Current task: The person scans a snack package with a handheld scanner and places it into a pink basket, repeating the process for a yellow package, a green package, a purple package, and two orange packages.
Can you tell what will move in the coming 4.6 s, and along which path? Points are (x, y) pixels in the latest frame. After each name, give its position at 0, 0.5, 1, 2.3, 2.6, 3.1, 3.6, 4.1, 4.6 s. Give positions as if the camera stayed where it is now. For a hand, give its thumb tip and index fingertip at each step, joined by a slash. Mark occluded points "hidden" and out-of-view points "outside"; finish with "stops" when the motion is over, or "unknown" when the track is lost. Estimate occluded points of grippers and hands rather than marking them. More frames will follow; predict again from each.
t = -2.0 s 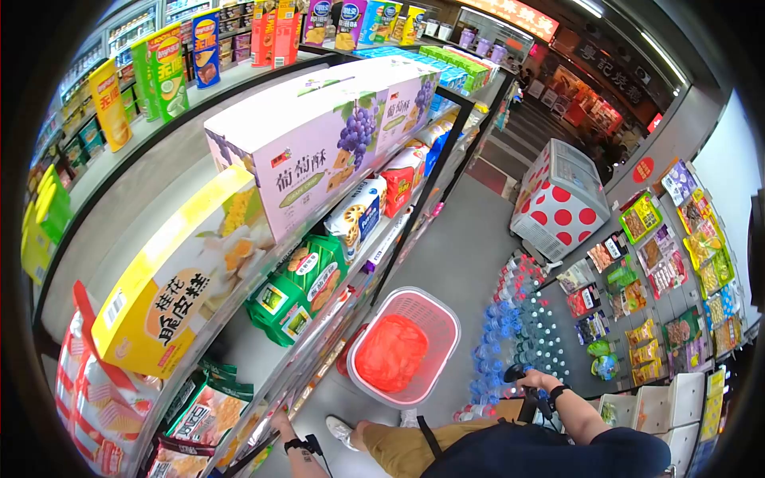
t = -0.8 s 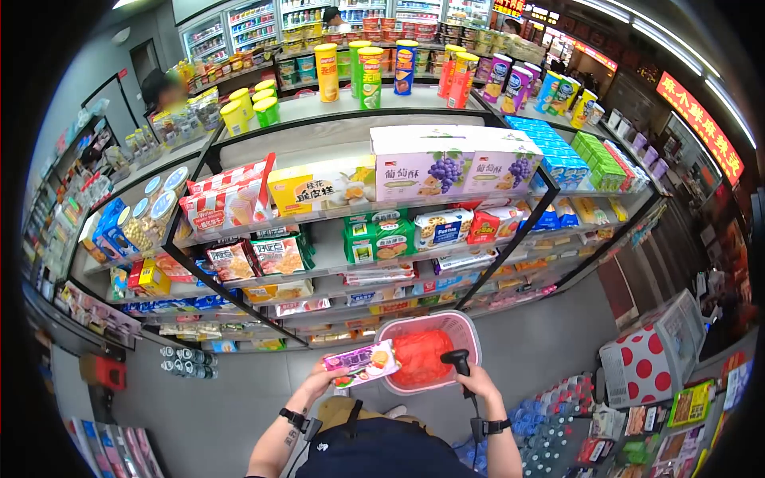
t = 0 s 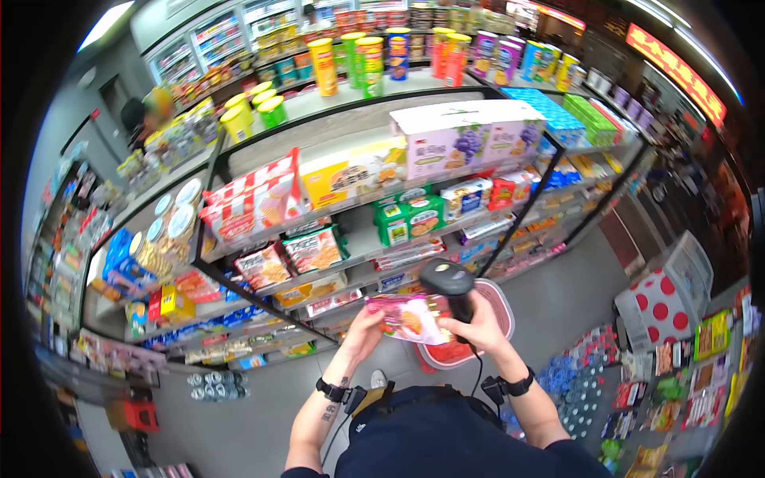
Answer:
black handheld barcode scanner: (451, 287) (400, 345) (401, 365) (346, 417) (410, 357) (522, 340) (541, 368) (538, 394) (526, 365)
purple and white snack package: (410, 319) (341, 335) (337, 332) (310, 383) (363, 373) (437, 365) (446, 334) (436, 330) (440, 339)
left hand: (381, 311)/(390, 299) (352, 286)/(362, 303) (344, 295)/(361, 289) (282, 332)/(305, 336) (335, 339)/(359, 346) (422, 350)/(424, 354) (447, 339)/(446, 344) (440, 335)/(439, 334) (415, 326)/(414, 321)
right hand: (440, 323)/(445, 293) (415, 376)/(413, 344) (422, 385)/(404, 366) (372, 430)/(357, 416) (427, 359)/(421, 362) (533, 337)/(526, 347) (551, 366)/(543, 375) (548, 391)/(539, 401) (535, 361)/(528, 373)

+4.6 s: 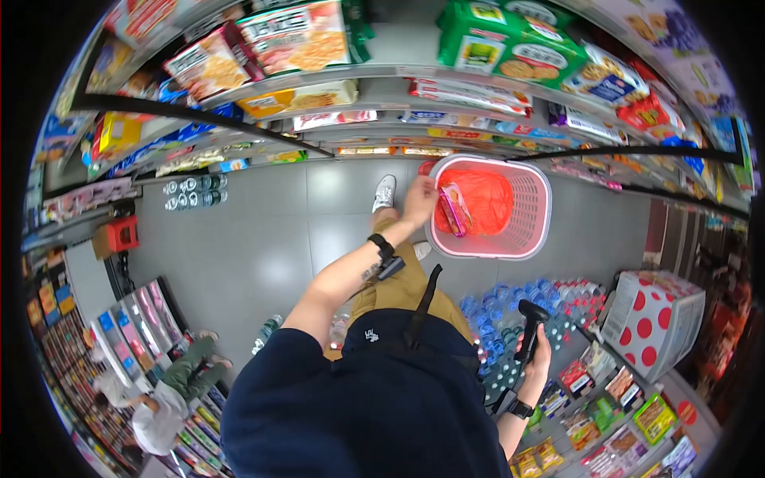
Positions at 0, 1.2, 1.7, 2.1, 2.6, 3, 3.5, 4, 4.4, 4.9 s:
black handheld barcode scanner: (532, 320) (535, 306) (534, 301) (537, 279) (459, 232) (356, 362) (332, 379) (343, 364) (364, 363) (401, 382)
purple and white snack package: hidden hidden hidden (352, 155) (312, 243) (267, 335) (271, 317) (278, 305) (286, 304) (294, 307)
left hand: (434, 190)/(434, 183) (342, 134)/(339, 132) (344, 122)/(343, 121) (344, 162)/(341, 159) (293, 267)/(306, 237) (244, 274)/(280, 282) (241, 230)/(302, 255) (248, 223)/(304, 244) (259, 224)/(316, 249) (269, 227)/(327, 250)
right hand: (543, 325)/(528, 330) (546, 306)/(531, 313) (545, 302)/(532, 308) (549, 280)/(536, 289) (479, 238)/(471, 246) (399, 377)/(381, 360) (388, 391)/(361, 384) (397, 372)/(364, 379) (422, 369)/(381, 376) (463, 391)/(410, 389)

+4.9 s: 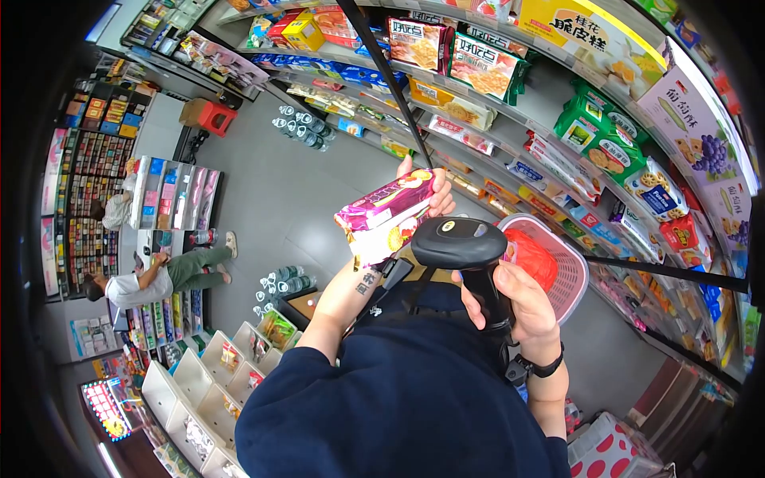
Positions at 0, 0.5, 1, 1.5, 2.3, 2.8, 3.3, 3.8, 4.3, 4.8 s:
black handheld barcode scanner: (464, 251) (452, 260) (451, 258) (562, 231) (520, 248) (533, 254) (557, 264) (565, 324) (523, 366) (510, 359)
purple and white snack package: (385, 214) (390, 217) (390, 217) (437, 212) (418, 209) (425, 212) (437, 217) (493, 259) (514, 266) (526, 258)
left hand: (407, 155)/(435, 190) (412, 158)/(437, 197) (411, 158)/(437, 194) (422, 222)/(412, 182) (388, 256)/(387, 268) (392, 260)/(390, 275) (407, 249)/(405, 256) (497, 250)/(489, 229) (525, 264)/(517, 250) (537, 238)/(543, 226)
right hand: (503, 266)/(457, 273) (481, 280)/(442, 287) (481, 280)/(443, 289) (577, 257)/(546, 236) (541, 279)/(508, 275) (555, 287)/(520, 282) (576, 295)/(543, 279) (570, 330)/(556, 331) (527, 372)/(515, 366) (514, 364)/(501, 358)

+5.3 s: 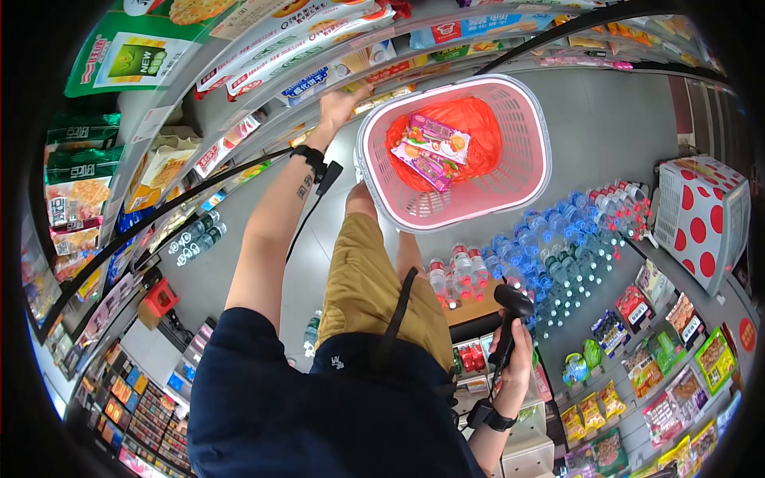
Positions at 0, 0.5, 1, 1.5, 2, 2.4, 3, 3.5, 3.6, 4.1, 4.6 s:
black handheld barcode scanner: (512, 308) (506, 308) (502, 303) (470, 272) (244, 371) (245, 385) (547, 265) (513, 289) (503, 283) (494, 245) (481, 231)
yellow snack package with red label: (385, 74) (381, 76) (367, 96) (284, 195) (216, 283) (219, 280) (414, 193) (452, 164) (448, 158) (454, 183) (454, 183)
left hand: (373, 88)/(355, 77) (371, 93)/(357, 79) (346, 125)/(330, 107) (272, 239)/(252, 231) (219, 334)/(209, 359) (219, 333)/(206, 353) (392, 223)/(367, 193) (468, 160)/(456, 142) (454, 147)/(444, 123) (373, 132)/(369, 125) (367, 143)/(374, 145)
right hand: (518, 319)/(504, 312) (514, 318)/(499, 311) (508, 315)/(495, 309) (478, 289)/(466, 279) (260, 397)/(270, 377) (267, 414)/(272, 386) (561, 271)/(536, 270) (520, 299)/(500, 296) (506, 294)/(491, 291) (477, 238)/(480, 240) (454, 218)/(467, 221)

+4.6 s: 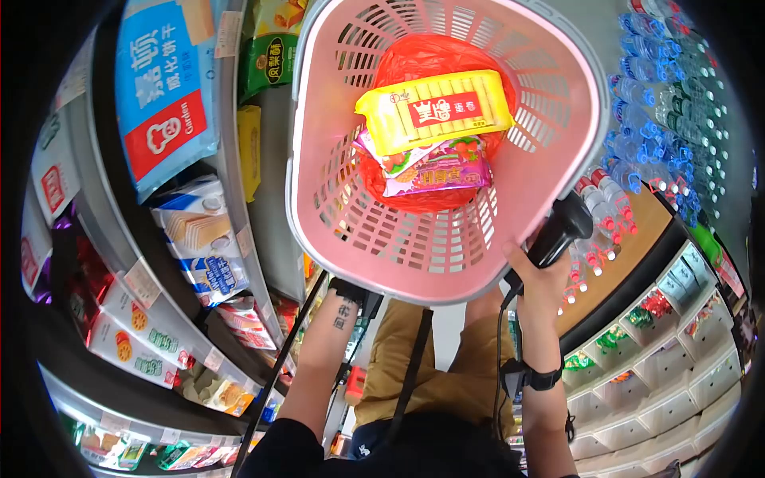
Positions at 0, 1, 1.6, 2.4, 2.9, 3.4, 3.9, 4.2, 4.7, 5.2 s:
black handheld barcode scanner: (563, 228) (535, 269) (556, 311) (557, 308) (556, 307) (557, 310) (569, 319) (563, 351) hidden hidden
yellow snack package with red label: (249, 151) (249, 151) (249, 151) (248, 154) (247, 169) (262, 169) (290, 224) (307, 282) outside outside
pink basket with red bag lining: (442, 137) (458, 164) (489, 217) (504, 265) stops
left hand: (359, 214)/(371, 202) (399, 175)/(403, 168) (389, 207)/(390, 200) (261, 185)/(245, 191) (274, 212)/(252, 217) (267, 210)/(271, 201) (291, 265)/(299, 242) (310, 337)/(313, 301) outside unknown
right hand: (506, 247)/(534, 223) (490, 294)/(517, 278) (514, 319)/(535, 308) (516, 320)/(536, 306) (517, 321)/(533, 305) (517, 322)/(533, 306) (532, 328)/(546, 315) (512, 366)/(532, 350) outside unknown

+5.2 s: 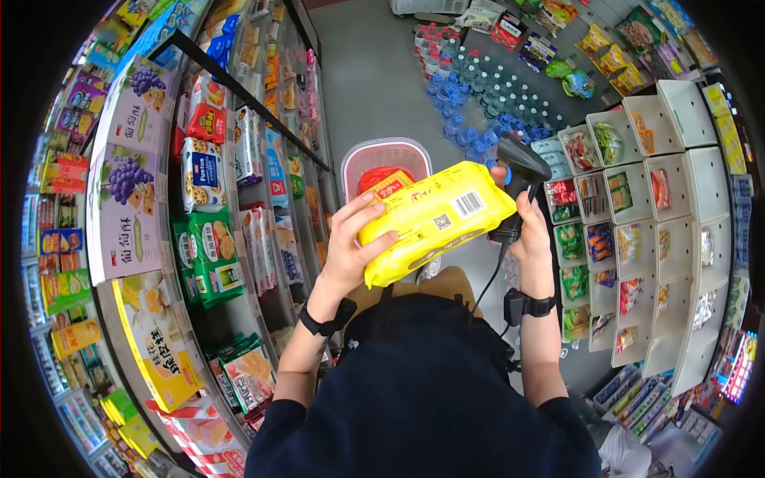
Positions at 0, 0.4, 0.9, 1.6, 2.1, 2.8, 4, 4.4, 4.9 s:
black handheld barcode scanner: (522, 167) (555, 200) (531, 231) (483, 238) (505, 223) (497, 245) (467, 249) (461, 250) (459, 241)
yellow snack package with red label: (435, 220) (443, 220) (416, 208) (416, 203) (359, 190) (382, 185) stops
left hand: (394, 242)/(394, 233) (360, 210)/(389, 199) (387, 231)/(370, 206) (398, 227)/(371, 205) (366, 206)/(341, 191) (378, 211)/(385, 198) (303, 246)/(296, 252) (292, 255)/(296, 258) (300, 258)/(302, 256)
right hand: (522, 192)/(501, 169) (514, 237)/(528, 198) (513, 264)/(518, 248) (479, 267)/(484, 250) (499, 244)/(503, 245) (493, 257)/(496, 263) (465, 260)/(470, 262) (459, 261)/(466, 263) (457, 254)/(465, 254)

